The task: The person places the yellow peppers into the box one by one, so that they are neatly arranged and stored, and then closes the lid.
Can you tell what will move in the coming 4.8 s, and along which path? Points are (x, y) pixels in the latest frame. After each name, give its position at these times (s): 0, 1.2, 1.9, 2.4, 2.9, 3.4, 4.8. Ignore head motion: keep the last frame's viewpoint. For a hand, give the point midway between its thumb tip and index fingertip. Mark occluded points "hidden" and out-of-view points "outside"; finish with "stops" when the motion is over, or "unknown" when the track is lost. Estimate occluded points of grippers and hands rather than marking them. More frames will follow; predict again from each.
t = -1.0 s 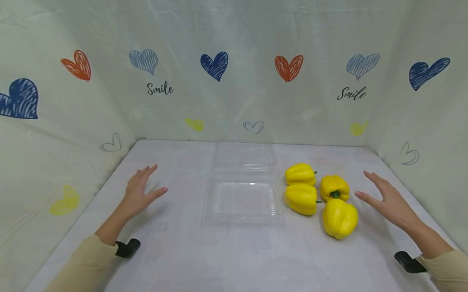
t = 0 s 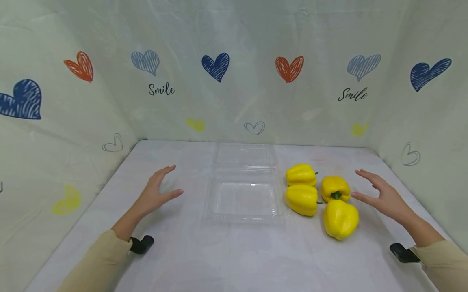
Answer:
yellow bell pepper: (336, 188) (336, 188) (334, 188) (335, 187) (335, 188) (335, 186) (318, 171)
left hand: (174, 180) (201, 188) (207, 193) stops
right hand: (355, 183) (345, 184) (340, 188) (339, 189) (334, 186) (334, 183) (315, 169)

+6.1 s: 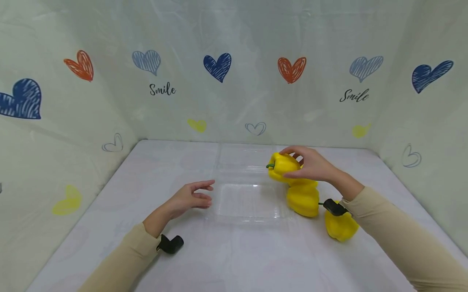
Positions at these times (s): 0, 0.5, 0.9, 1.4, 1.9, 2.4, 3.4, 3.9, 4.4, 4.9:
yellow bell pepper: (284, 167) (270, 166) (261, 165) (249, 170) (240, 174) (234, 180) (234, 186) stops
right hand: (280, 166) (266, 165) (256, 164) (244, 169) (233, 174) (227, 179) (227, 185) (230, 181) (239, 175) (250, 172)

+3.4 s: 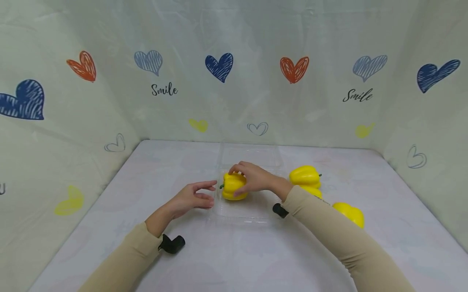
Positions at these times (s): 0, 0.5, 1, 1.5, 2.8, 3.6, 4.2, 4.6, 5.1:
yellow bell pepper: (314, 192) (314, 192) (314, 192) (314, 192) (314, 192) (314, 203) (314, 203) (314, 203) (315, 198)
right hand: (228, 186) (231, 182) (241, 175) (252, 173) (292, 183) (305, 200) (315, 204) (311, 206) (313, 199)

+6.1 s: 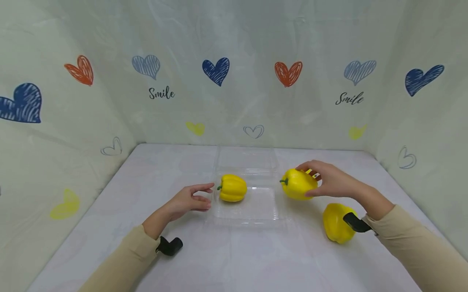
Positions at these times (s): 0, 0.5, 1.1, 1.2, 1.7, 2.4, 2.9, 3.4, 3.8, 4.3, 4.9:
yellow bell pepper: (300, 184) (285, 181) (271, 182) (269, 182) (265, 185) stops
right hand: (300, 184) (284, 181) (268, 182) (266, 182) (262, 185) (261, 187) (277, 182) (291, 183) (302, 187) (316, 195) (328, 208)

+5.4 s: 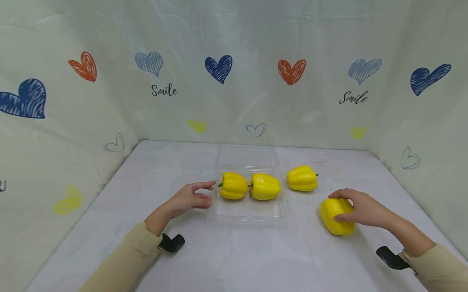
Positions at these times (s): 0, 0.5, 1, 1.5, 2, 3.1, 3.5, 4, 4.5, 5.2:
yellow bell pepper: (338, 216) (325, 207) (321, 205) (305, 193) (283, 188) (250, 192) (237, 200) (233, 202) stops
right hand: (330, 211) (322, 207) (319, 204) (304, 192) (282, 190) (248, 195) (235, 201) (228, 203) (226, 206) (238, 201)

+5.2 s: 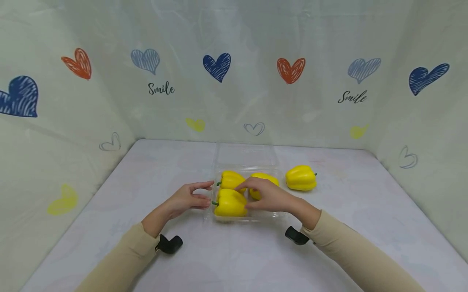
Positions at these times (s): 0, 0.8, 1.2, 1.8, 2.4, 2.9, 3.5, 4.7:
yellow bell pepper: (301, 178) (301, 178) (301, 178) (302, 176) (307, 183) (313, 186) (313, 185) (310, 182)
right hand: (238, 201) (266, 187) (279, 185) (291, 183) (312, 180) (314, 187) (313, 185) (310, 181)

